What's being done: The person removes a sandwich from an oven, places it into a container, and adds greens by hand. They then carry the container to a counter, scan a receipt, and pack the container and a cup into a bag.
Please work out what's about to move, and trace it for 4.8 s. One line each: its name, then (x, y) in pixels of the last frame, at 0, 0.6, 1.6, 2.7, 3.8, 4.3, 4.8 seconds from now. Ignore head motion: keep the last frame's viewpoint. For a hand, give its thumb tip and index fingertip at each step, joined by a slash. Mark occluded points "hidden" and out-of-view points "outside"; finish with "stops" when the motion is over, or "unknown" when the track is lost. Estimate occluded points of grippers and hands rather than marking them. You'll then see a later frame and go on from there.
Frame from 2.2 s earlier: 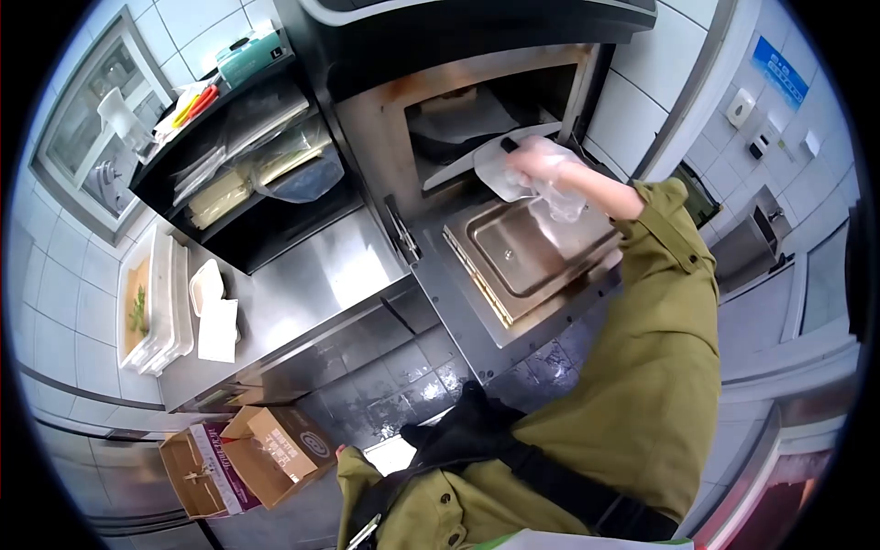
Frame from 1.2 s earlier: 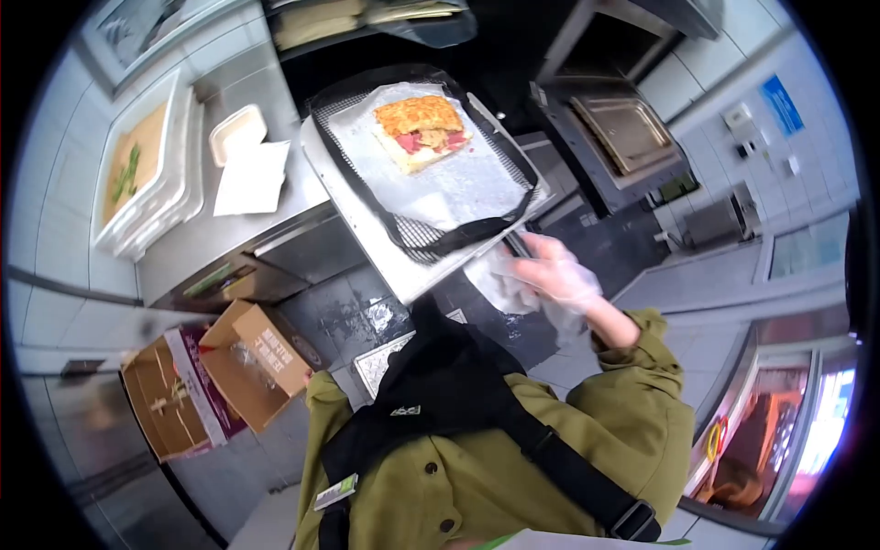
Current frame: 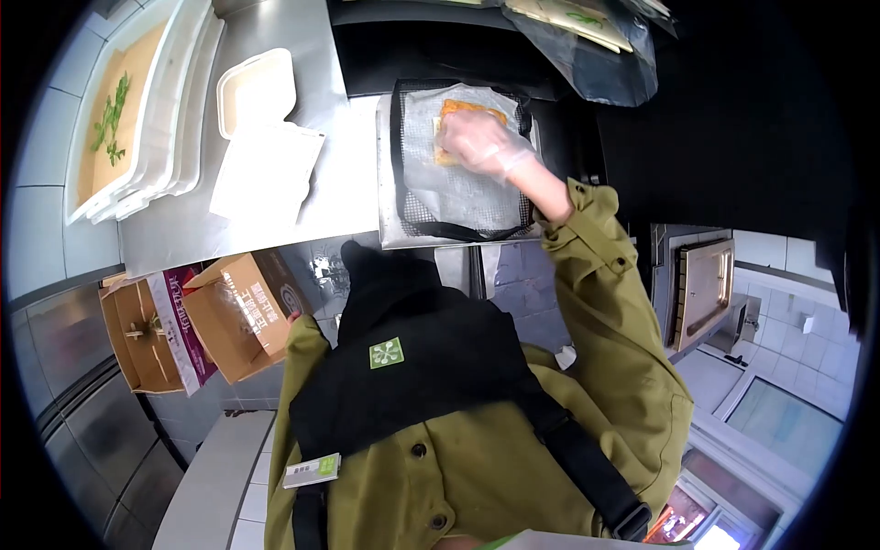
oven door: (694, 289) (694, 289) (694, 289) (694, 289) (682, 294) (730, 250) (725, 221)
right hand: (452, 144)/(455, 142) (446, 134)/(453, 130) (479, 120)/(478, 112) (489, 99)/(476, 88) (651, 337)/(650, 319) (748, 347)/(763, 318) (778, 313)/(781, 285)

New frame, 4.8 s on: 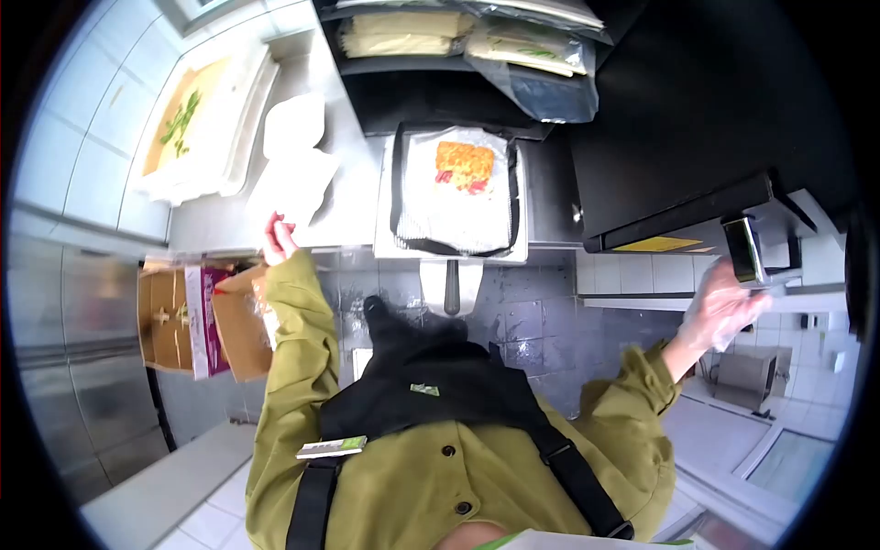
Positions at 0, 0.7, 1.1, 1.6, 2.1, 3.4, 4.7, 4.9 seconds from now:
translucent parchment sheet: (458, 187) (458, 187) (458, 187) (458, 187) (455, 185) (449, 176) (437, 163) (444, 177)
toasted sandwich: (463, 166) (463, 166) (463, 166) (463, 166) (460, 166) (449, 163) (437, 156) (443, 166)
left hand: (278, 223)/(273, 212) (298, 92)/(298, 77) (307, 96)/(303, 79) (309, 119)/(304, 105) (400, 141)/(409, 140) (422, 134)/(424, 134) (372, 197)/(373, 229) (408, 222)/(400, 245)

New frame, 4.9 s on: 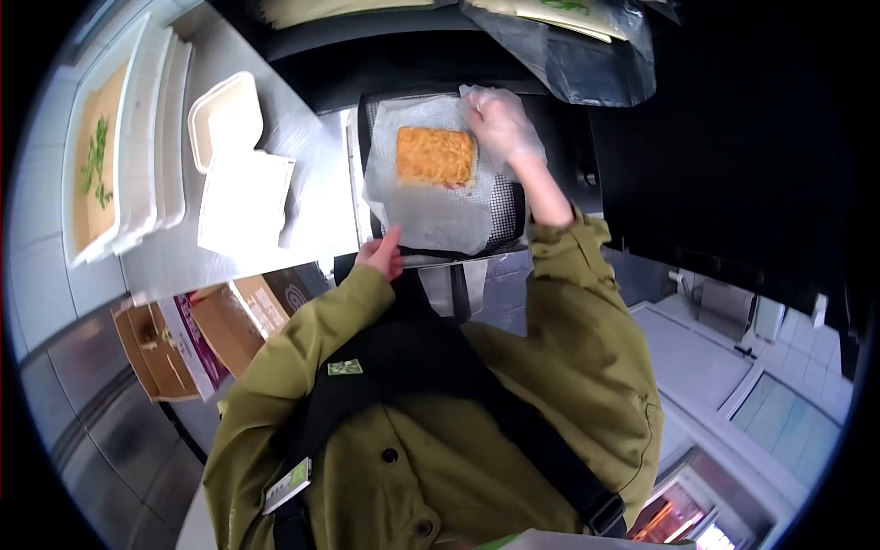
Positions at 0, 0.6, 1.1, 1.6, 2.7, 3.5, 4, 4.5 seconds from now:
translucent parchment sheet: (437, 172) (433, 174) (417, 184) (242, 263) (235, 256) (203, 319) (214, 318) (408, 206)
toasted sandwich: (435, 157) (430, 163) (417, 173) (236, 245) (226, 210) (232, 213) stops
left hand: (397, 226)/(388, 243) (408, 227)/(404, 226) (376, 234)/(378, 228) (245, 315)/(249, 307) (236, 281)/(236, 274) (197, 368)/(190, 354) (203, 404)/(202, 392) (353, 253)/(356, 241)
right hand: (470, 105)/(474, 104) (471, 117)/(476, 115) (471, 129)/(477, 127) (257, 168)/(260, 161) (235, 252)/(214, 243) (214, 245)/(198, 236) (237, 274)/(269, 288) (485, 188)/(495, 197)

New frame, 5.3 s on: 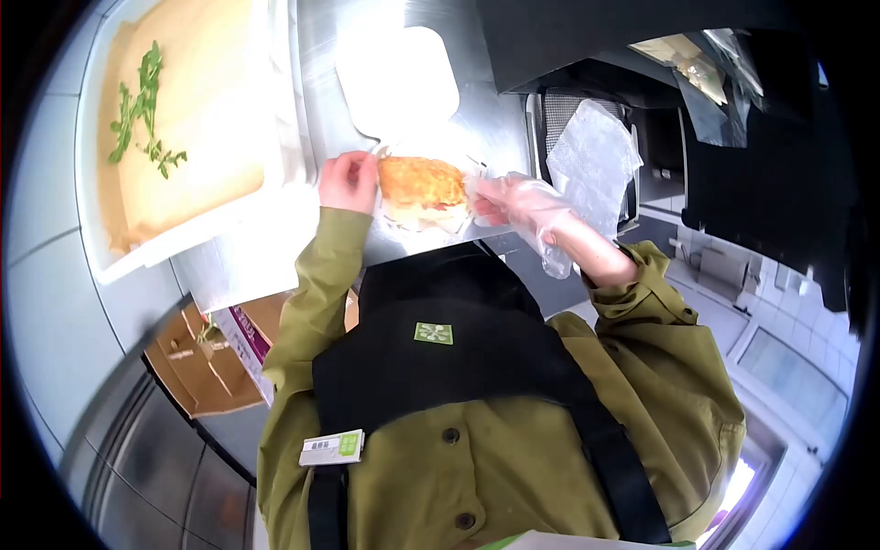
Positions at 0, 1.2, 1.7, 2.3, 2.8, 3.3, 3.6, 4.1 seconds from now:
toasted sandwich: (422, 188) (419, 186) (414, 180) (416, 166) (426, 165) (418, 170) stops
white paper liner: (424, 203) (412, 199) (409, 201) (407, 196) (431, 207) stops
bunch of leafy greens: (142, 113) (142, 113) (142, 113) (142, 113) (142, 113) (142, 113) (140, 138) (128, 100)
left hand: (370, 161)/(362, 157) (397, 188)/(386, 172) (369, 167)/(379, 165) (367, 190)/(375, 182) (357, 204)/(361, 193) (330, 235)/(334, 222) (262, 276)/(263, 259) (67, 238)/(56, 226)
right hand: (477, 183)/(481, 207) (432, 157)/(424, 170) (422, 173)/(436, 162) (443, 187)/(438, 154) (434, 108)/(426, 104) outside (118, 117)/(102, 131) (123, 71)/(125, 66)

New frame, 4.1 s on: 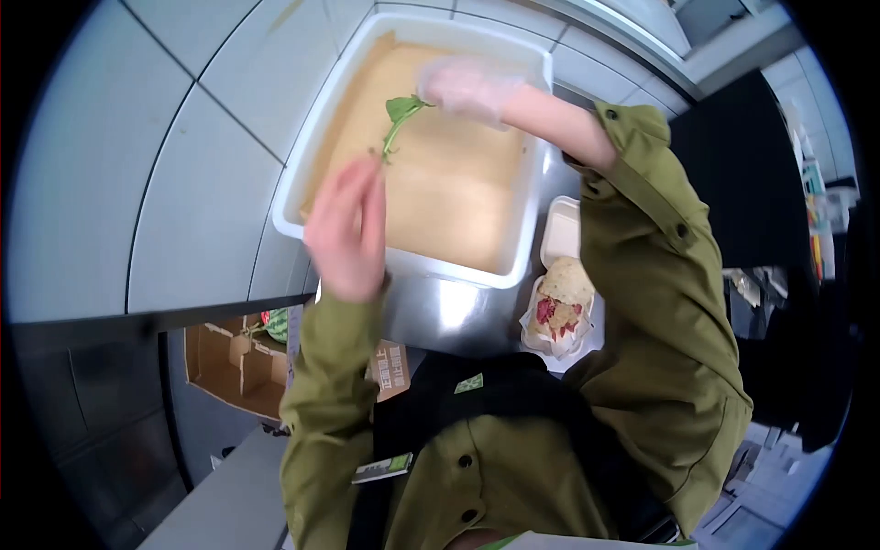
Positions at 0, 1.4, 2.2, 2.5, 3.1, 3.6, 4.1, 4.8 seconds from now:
white clamshell container: (564, 269) (564, 269) (564, 269) (564, 269) (564, 269) (564, 269) (555, 275) (578, 289)
bunch of leafy greens: (403, 117) (557, 303) (579, 316) (578, 315) (576, 317) (604, 311) stops
left hand: (373, 183)/(370, 162) (526, 318)/(535, 307) (554, 321)/(561, 307) (549, 320)/(556, 305) (542, 324)/(554, 310) (523, 320)/(533, 308) (554, 361)/(547, 366) (562, 333)/(567, 320)
right hand: (441, 102)/(439, 97) (571, 324)/(573, 302) (598, 276)/(605, 253) (592, 298)/(595, 290) (578, 307)/(576, 289) (561, 346)/(567, 322) (594, 216)/(594, 207) (590, 326)/(587, 324)

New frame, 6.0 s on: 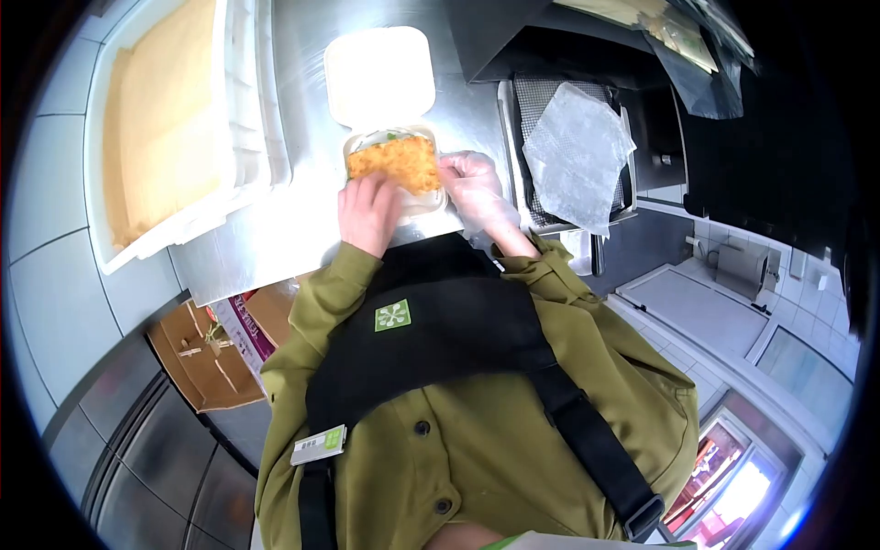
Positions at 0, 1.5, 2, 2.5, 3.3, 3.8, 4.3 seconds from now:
toasted sandwich: (395, 165) (383, 194) hidden hidden hidden hidden hidden
white clamshell container: (388, 128) (379, 172) (377, 184) (373, 165) (372, 167) (369, 150) (369, 150)
white paper liner: (406, 195) (344, 229) hidden hidden hidden hidden hidden
left hand: (394, 197)/(393, 181) (391, 209)/(394, 218) (373, 217)/(367, 213) (375, 212)/(366, 213) (369, 209)/(363, 206) (361, 176)/(363, 160) (604, 128)/(603, 119)
right hand: (440, 166)/(438, 170) (414, 125)/(424, 126) (406, 179)/(401, 163) (412, 157)/(398, 131) (400, 128)/(389, 103) (487, 81)/(423, 115) (684, 193)/(631, 158)

